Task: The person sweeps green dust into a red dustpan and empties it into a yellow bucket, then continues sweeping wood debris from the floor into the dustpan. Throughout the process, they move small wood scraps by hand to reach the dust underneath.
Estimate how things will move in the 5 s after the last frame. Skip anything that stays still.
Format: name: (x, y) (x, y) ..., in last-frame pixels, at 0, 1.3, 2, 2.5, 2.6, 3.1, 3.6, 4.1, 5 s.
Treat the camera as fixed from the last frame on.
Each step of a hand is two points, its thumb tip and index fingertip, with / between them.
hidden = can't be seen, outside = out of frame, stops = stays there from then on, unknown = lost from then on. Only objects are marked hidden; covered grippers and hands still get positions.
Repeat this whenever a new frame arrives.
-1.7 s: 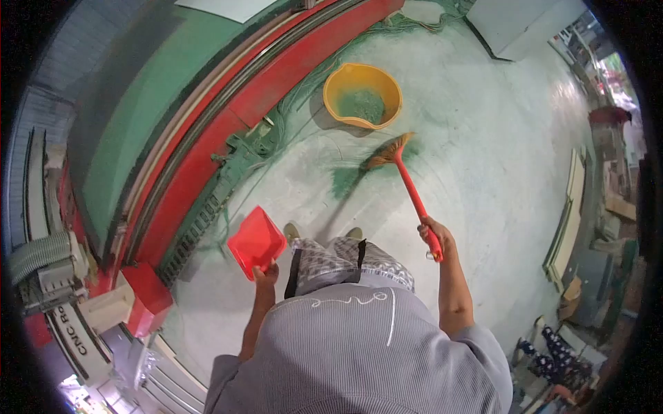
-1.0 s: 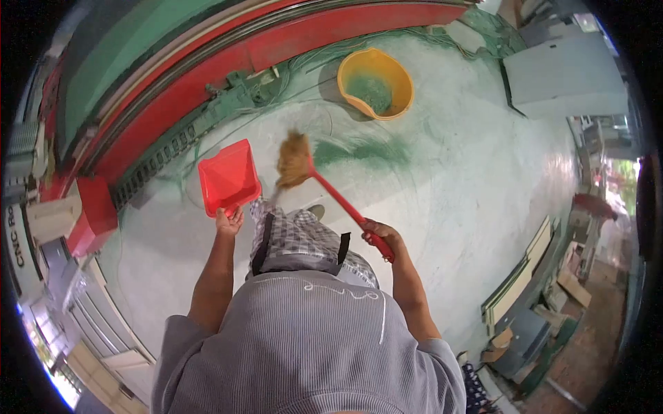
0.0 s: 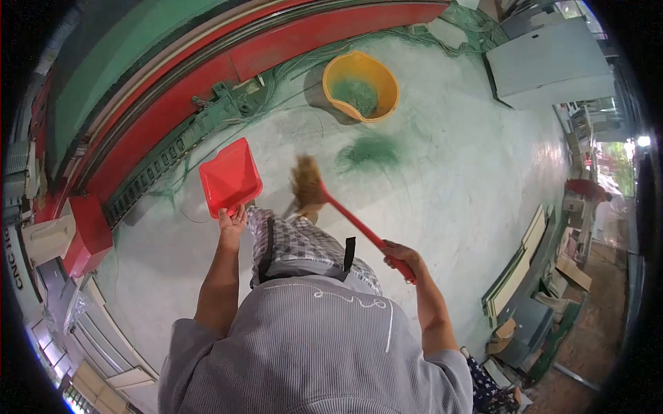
red plastic dustpan: (230, 177) (231, 198) (319, 129) (337, 128) (334, 132) (354, 145) (365, 213) (374, 250) (380, 224)
straw broom with red handle: (347, 215) (365, 183) (404, 182) (438, 175) (446, 176) (454, 184) (472, 175) (480, 174) (493, 158)
left hand: (222, 206)/(231, 205) (227, 224)/(237, 223) (308, 147)/(315, 151) (329, 141)/(335, 147) (327, 144)/(333, 150) (349, 170)/(353, 173) (371, 232)/(374, 226) (382, 258)/(382, 252) (386, 242)/(384, 236)
right hand: (383, 249)/(381, 244) (384, 207)/(381, 208) (425, 214)/(417, 208) (453, 205)/(446, 203) (459, 207)/(453, 204) (474, 215)/(467, 208) (491, 192)/(486, 191) (503, 197)/(497, 187) (509, 180)/(504, 171)

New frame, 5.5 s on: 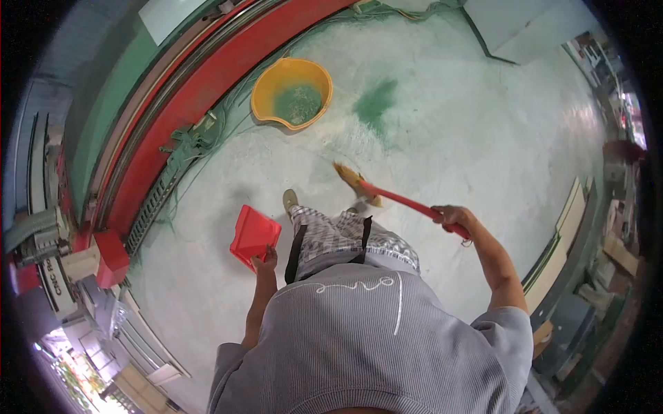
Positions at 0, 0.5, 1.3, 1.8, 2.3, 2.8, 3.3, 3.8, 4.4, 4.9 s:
red plastic dustpan: (255, 236) (275, 182) (337, 111) (273, 130) (269, 120) (288, 96) (283, 109) (289, 141) outside (336, 85)
straw broom with red handle: (400, 200) (413, 191) (402, 321) (427, 190) (425, 148) (477, 276) (472, 155) (468, 76) (538, 118) (490, 5)
left hand: (254, 249)/(260, 243) (265, 197)/(274, 198) (311, 130)/(316, 133) (266, 147)/(269, 150) (260, 137)/(268, 142) (272, 117)/(284, 120) (271, 145)/(286, 141) (293, 155)/(306, 155) (364, 18)/(373, 16) (347, 84)/(353, 84)
right hand: (438, 221)/(433, 211) (430, 247)/(436, 233) (409, 313)/(401, 317) (411, 178)/(408, 180) (426, 188)/(420, 188) (470, 282)/(467, 287) (450, 173)/(452, 174) (486, 129)/(482, 129) (527, 118)/(526, 121) (513, 33)/(511, 37)

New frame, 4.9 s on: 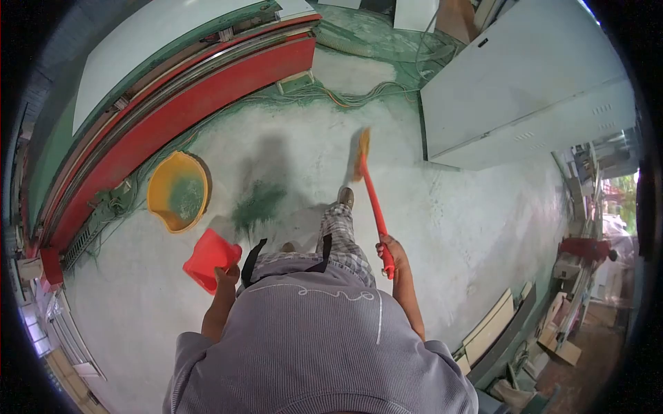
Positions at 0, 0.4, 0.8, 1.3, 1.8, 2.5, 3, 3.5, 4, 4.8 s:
red plastic dustpan: (211, 260) (248, 218) (269, 186) (278, 249) (281, 236) (299, 230) (291, 237) (302, 286) (311, 303) (311, 315)
straw broom with red handle: (373, 200) (426, 123) (405, 109) (384, 118) (378, 109) (353, 116) (356, 114) (312, 151) (285, 140) (298, 187)
left hand: (219, 261)/(225, 259) (244, 237)/(249, 231) (275, 214)/(278, 207) (283, 265)/(286, 255) (288, 257)/(290, 246) (310, 250)/(313, 240) (309, 257)/(308, 248) (323, 298)/(322, 287) (345, 311)/(338, 305) (328, 320)/(324, 314)
right hand: (383, 236)/(382, 237) (425, 143)/(426, 146) (411, 119)/(412, 122) (404, 133)/(402, 133) (393, 124)/(393, 125) (379, 123)/(376, 123) (371, 125)/(370, 126) (345, 147)/(337, 147) (299, 149)/(299, 148) (339, 170)/(331, 169)

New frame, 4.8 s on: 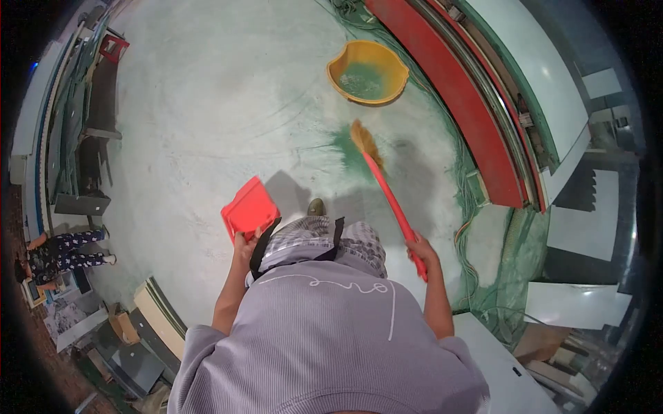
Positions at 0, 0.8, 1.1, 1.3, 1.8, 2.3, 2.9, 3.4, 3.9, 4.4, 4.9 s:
red plastic dustpan: (250, 210) (261, 193) (242, 207) (246, 209) (244, 204) (258, 202) (237, 205) (233, 229) (256, 229) (254, 209) (226, 193)
straw broom with red handle: (388, 197) (386, 207) (346, 199) (331, 200) (357, 238) (349, 190) (311, 202) (286, 160) (370, 180) (318, 173) (310, 150)
left hand: (244, 228)/(251, 223) (258, 210)/(266, 206) (243, 223)/(250, 219) (244, 222)/(251, 219) (243, 219)/(250, 216) (253, 218)/(262, 214) (234, 222)/(243, 221) (230, 255)/(232, 247) (248, 251)/(257, 247) (246, 227)/(256, 222) (222, 217)/(230, 213)
right hand: (406, 244)/(408, 234) (382, 219)/(383, 224) (350, 210)/(351, 216) (342, 211)/(345, 217) (370, 263)/(372, 270) (361, 199)/(361, 202) (339, 245)/(337, 241) (296, 175)/(302, 179) (390, 204)/(391, 210) (352, 203)/(352, 208) (321, 167)/(322, 171)

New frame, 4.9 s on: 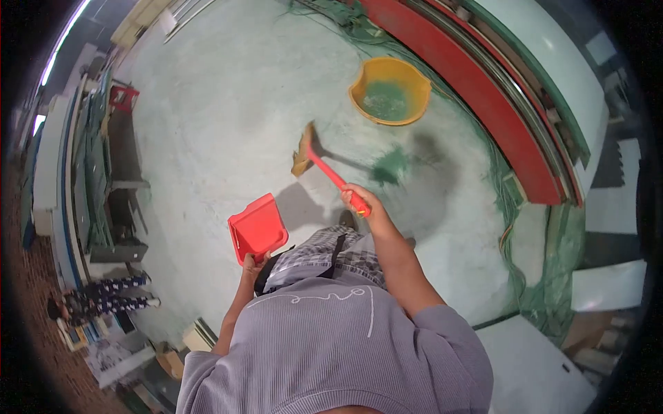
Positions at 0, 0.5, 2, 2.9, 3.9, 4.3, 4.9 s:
red plastic dustpan: (257, 228) (281, 198) (275, 248) (270, 243) (263, 249) (274, 276) (266, 241)
straw broom with red handle: (331, 175) (407, 199) (371, 163) (378, 190) (374, 151) (359, 172) (372, 176)
left hand: (254, 251)/(262, 248) (268, 224)/(274, 217) (271, 266)/(281, 266) (269, 262)/(277, 261) (266, 273)/(274, 269) (278, 288)/(285, 288) (269, 265)/(276, 261)
right hand: (344, 189)/(347, 194) (422, 228)/(414, 225) (375, 182)/(379, 181) (387, 211)/(390, 210) (380, 165)/(383, 168) (387, 183)/(389, 182) (390, 193)/(392, 190)

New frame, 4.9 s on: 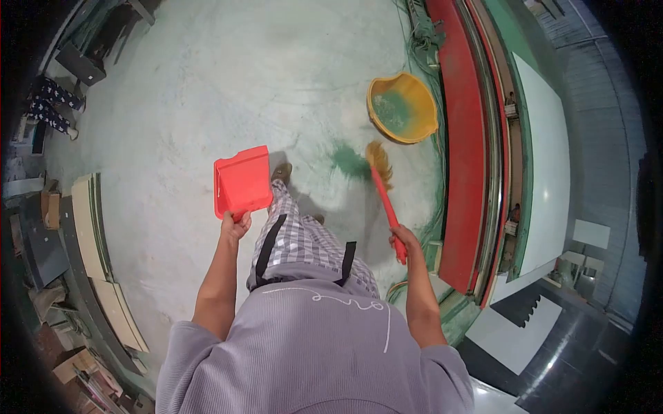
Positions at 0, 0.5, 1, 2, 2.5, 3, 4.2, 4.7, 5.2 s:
red plastic dustpan: (242, 182) (232, 203) (222, 224) (163, 235) (171, 203) (188, 236) (248, 203) (234, 195) (236, 183)
straw broom with red handle: (386, 203) (380, 154) (382, 194) (353, 161) (324, 186) (291, 219) (379, 146) (392, 180) (438, 211)
left hand: (233, 210)/(241, 209) (226, 228)/(234, 226) (222, 241)/(229, 239) (160, 259)/(168, 257) (164, 237)/(174, 235) (183, 256)/(191, 254) (240, 236)/(247, 233) (229, 216)/(237, 215) (239, 202)/(246, 201)
right hand: (391, 229)/(393, 228) (383, 178)/(384, 176) (395, 238)/(396, 227) (365, 183)/(365, 188) (335, 232)/(332, 235) (315, 253)/(315, 254) (388, 164)/(383, 166) (411, 202)/(404, 199) (438, 244)/(439, 241)

